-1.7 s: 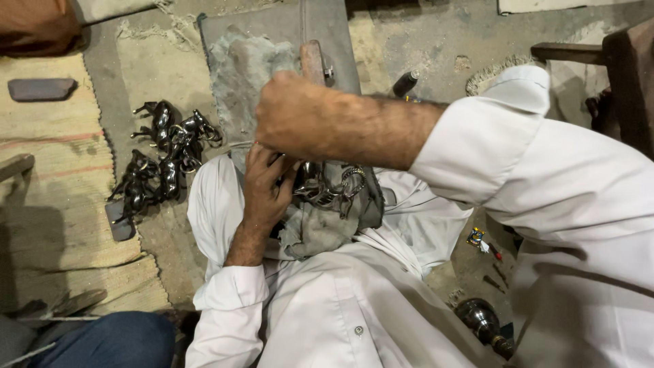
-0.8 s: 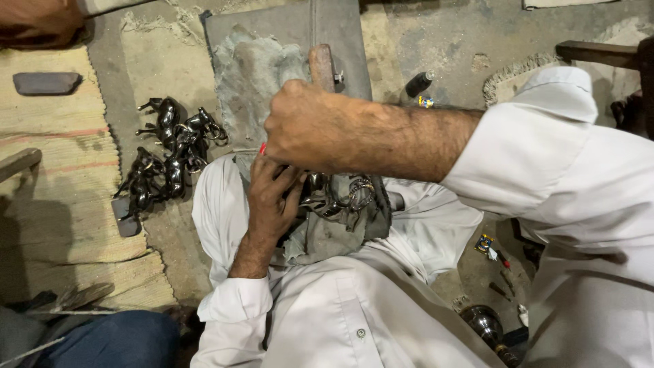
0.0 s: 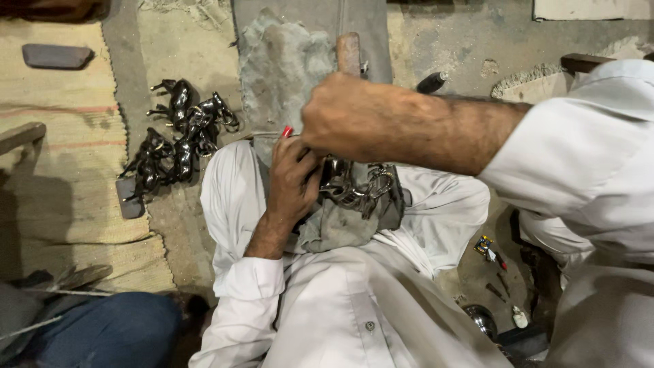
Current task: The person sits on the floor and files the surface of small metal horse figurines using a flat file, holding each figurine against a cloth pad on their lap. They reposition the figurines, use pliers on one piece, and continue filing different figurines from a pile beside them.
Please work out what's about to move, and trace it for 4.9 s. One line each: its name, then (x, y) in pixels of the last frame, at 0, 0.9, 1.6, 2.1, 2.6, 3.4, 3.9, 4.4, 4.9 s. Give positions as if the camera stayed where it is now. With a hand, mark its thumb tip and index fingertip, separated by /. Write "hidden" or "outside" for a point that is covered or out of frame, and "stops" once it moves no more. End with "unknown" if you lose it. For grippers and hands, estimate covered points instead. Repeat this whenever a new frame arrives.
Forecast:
shiny dark metal horse figurine: (342, 180) (345, 174) (349, 173) (346, 171) (346, 170) (333, 149) (338, 174) stops
metal divider caliper: hidden hidden hidden hidden hidden (416, 127) (425, 138) (398, 158) (397, 162)
left hand: (320, 166)/(324, 152) (324, 151)/(327, 130) (319, 159)/(338, 137) (321, 158)/(341, 139) (319, 159)/(338, 138) (389, 179)/(390, 156) (318, 205)/(296, 185) (309, 177)/(300, 169) (307, 181)/(302, 171)
right hand: (323, 133)/(339, 127) (374, 137)/(372, 133) (371, 132)/(369, 123) (361, 123)/(363, 112) (339, 119)/(353, 108) (413, 148)/(414, 120) (430, 140)/(415, 131) (390, 165)/(389, 144) (392, 168)/(390, 150)

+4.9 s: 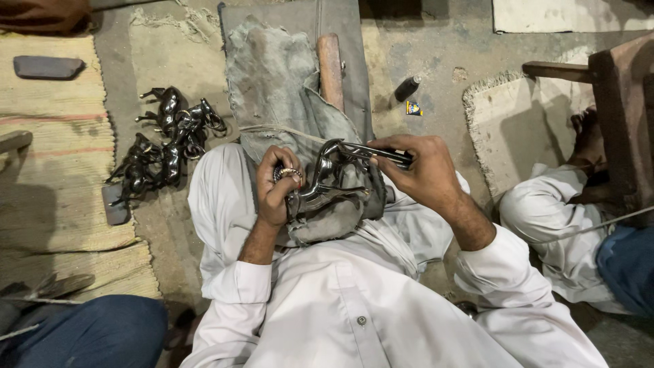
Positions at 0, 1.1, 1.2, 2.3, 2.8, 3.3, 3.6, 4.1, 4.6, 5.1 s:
metal divider caliper: (378, 153) (348, 158) (347, 159) (366, 145) (359, 170) (364, 173) (340, 163) hidden hidden hidden
left hand: (294, 178)/(289, 168) (295, 182)/(289, 175) (295, 182)/(289, 175) (291, 186)/(283, 180) (289, 185)/(286, 178) (292, 183)/(288, 176) (293, 181)/(293, 174) (304, 185)/(311, 171) (305, 195)/(326, 170) (304, 195)/(331, 172)
right hand: (374, 159)/(371, 143) (355, 169)/(358, 162) (357, 172)/(358, 165) (362, 155)/(360, 146) (364, 183)/(359, 160) (362, 185)/(359, 163) (369, 176)/(343, 167) (360, 180)/(361, 177) stops

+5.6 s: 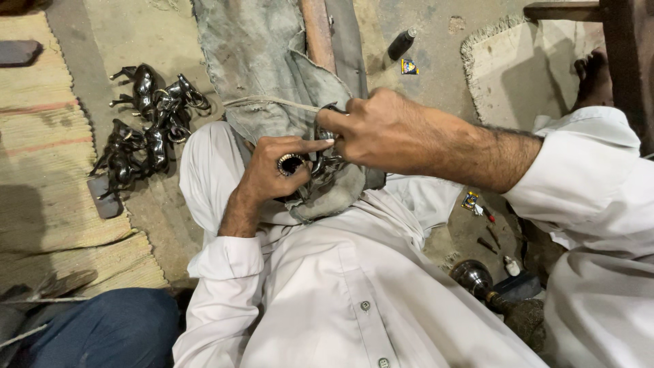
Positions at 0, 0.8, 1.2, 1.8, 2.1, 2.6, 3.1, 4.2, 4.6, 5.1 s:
shiny dark metal horse figurine: (324, 149) (332, 141) (333, 144) (333, 145) (334, 146) (334, 144) (329, 144) (337, 141) (335, 139) (331, 142)
left hand: (302, 168)/(328, 142) (310, 166)/(331, 126) (313, 167)/(338, 128) (314, 166)/(340, 130) (313, 167)/(339, 130) (314, 168)/(339, 126) (313, 167)/(331, 111) (316, 168)/(331, 113) stops
right hand: (363, 142)/(362, 134) (367, 153)/(368, 134) (370, 152)/(373, 132) (368, 154)/(375, 132) (368, 155)/(374, 131) (367, 155)/(368, 135) (363, 150)/(367, 143) (361, 181)/(366, 171) (379, 156)/(366, 142) (366, 139)/(360, 135)

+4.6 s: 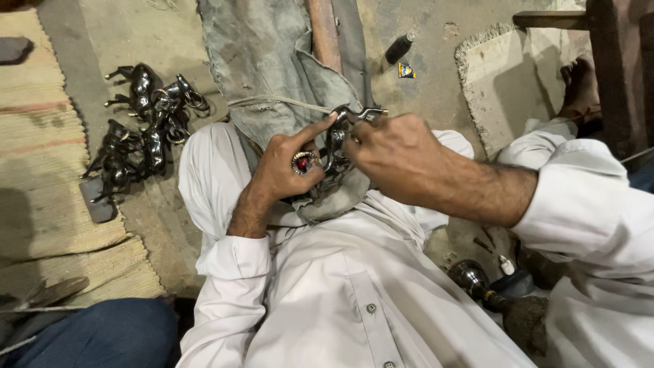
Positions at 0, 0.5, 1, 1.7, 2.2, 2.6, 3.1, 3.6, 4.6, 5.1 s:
shiny dark metal horse figurine: (337, 140) (333, 143) (334, 142) (328, 153) (326, 125) (349, 142) (327, 143) (330, 149) (330, 153) (325, 152)
metal divider caliper: hidden hidden hidden (392, 139) (380, 120) (396, 132) (357, 63) (342, 49) stops
thin rope loop: (285, 100) (285, 100) (285, 100) (285, 100) (285, 100) (285, 100) (285, 100) (294, 101) (304, 108) (298, 106)
left hand: (315, 169)/(333, 115) (317, 170)/(333, 118) (316, 169)/(332, 114) (315, 173)/(314, 170) (390, 150)/(390, 134) (373, 147)/(364, 121) (315, 174)/(298, 119) (175, 161)/(171, 150) (240, 158)/(235, 154) (243, 116)/(233, 89)
right hand: (382, 156)/(369, 142) (369, 139)/(362, 136) (361, 127)/(356, 125) (396, 142)/(394, 135) (389, 133)/(385, 123) (398, 133)/(395, 124) (356, 88)/(361, 53) (370, 124)/(361, 122) (373, 134)/(365, 149) (367, 137)/(364, 148)

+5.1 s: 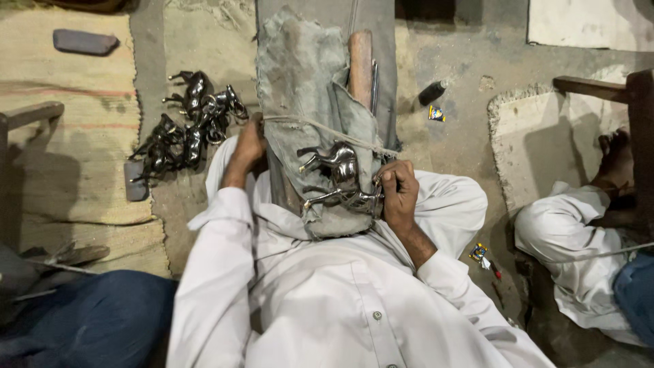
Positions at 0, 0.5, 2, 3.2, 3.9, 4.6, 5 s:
thin rope loop: (327, 130) (297, 120) (382, 212) (295, 175) (285, 156) (302, 160) (302, 159)
left hand: (276, 129)/(273, 105) (204, 68)/(202, 69) (378, 258)/(381, 249) (263, 157)/(256, 158) (253, 151)/(253, 146) (277, 126)/(287, 121) (283, 129)/(289, 123)

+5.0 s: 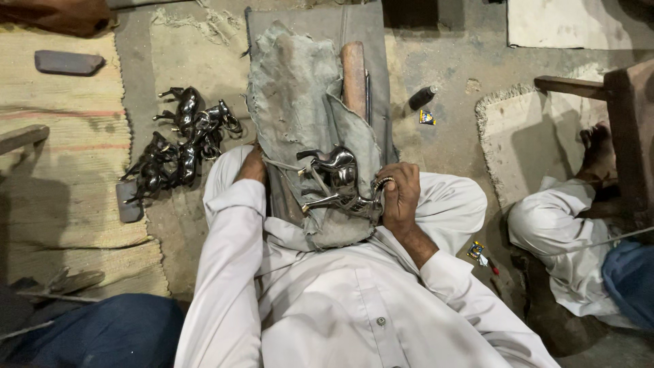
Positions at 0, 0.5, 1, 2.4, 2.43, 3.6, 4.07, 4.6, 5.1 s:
small metal chisel: hidden hidden hidden (346, 132) (346, 132) (333, 148) (345, 141) (358, 129) (327, 139)
dark wooden striking stick: hidden hidden hidden (440, 100) (442, 96) (423, 110) (446, 96) (450, 115) (434, 105)
left hand: (276, 140)/(281, 133) (281, 149)/(283, 139) (228, 154)/(224, 139) (344, 152)/(341, 133) (345, 151)/(341, 132) (334, 151)/(329, 136) (344, 153)/(340, 134) (354, 150)/(350, 125) (338, 152)/(323, 136)
right hand: (387, 180)/(380, 179) (389, 182)/(379, 177) (401, 148)/(401, 141) (444, 117)/(436, 84) (446, 116)/(436, 84) (423, 119)/(423, 95) (452, 111)/(440, 90) (446, 125)/(447, 98) (439, 120)/(434, 91)

